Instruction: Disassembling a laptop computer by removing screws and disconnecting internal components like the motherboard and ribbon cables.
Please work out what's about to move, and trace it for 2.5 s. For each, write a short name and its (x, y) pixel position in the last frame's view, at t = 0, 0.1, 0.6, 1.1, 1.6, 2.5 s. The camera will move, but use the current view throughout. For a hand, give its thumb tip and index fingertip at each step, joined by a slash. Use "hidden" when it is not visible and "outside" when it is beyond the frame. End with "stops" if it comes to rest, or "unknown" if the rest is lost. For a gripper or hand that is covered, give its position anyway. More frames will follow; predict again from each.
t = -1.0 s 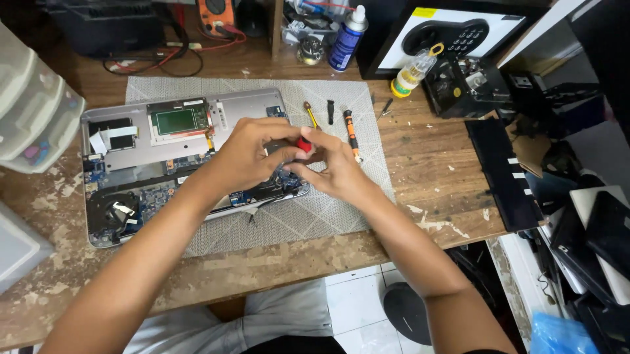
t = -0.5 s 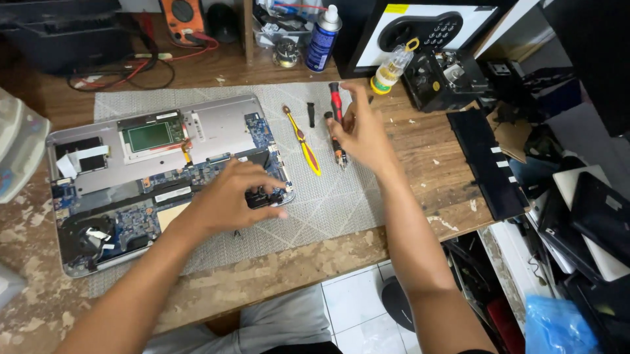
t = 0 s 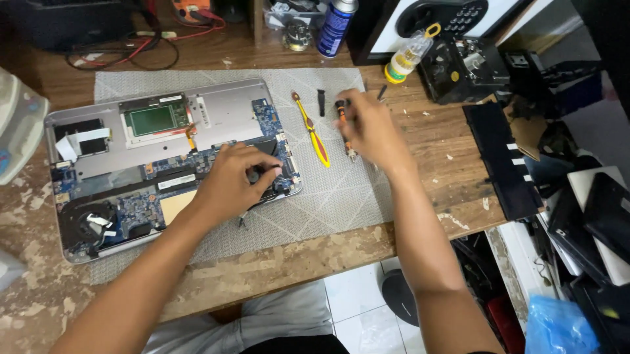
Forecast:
left hand: (275, 173)/(280, 167) (272, 169)/(277, 164) (269, 169)/(275, 164) (268, 177)/(269, 175) (269, 178)/(268, 181) (272, 179)/(273, 169)
right hand: (341, 126)/(335, 100) (317, 143)/(306, 127) (293, 176)/(282, 174) (292, 178)/(282, 172) (290, 185)/(280, 181) (286, 187)/(288, 189)

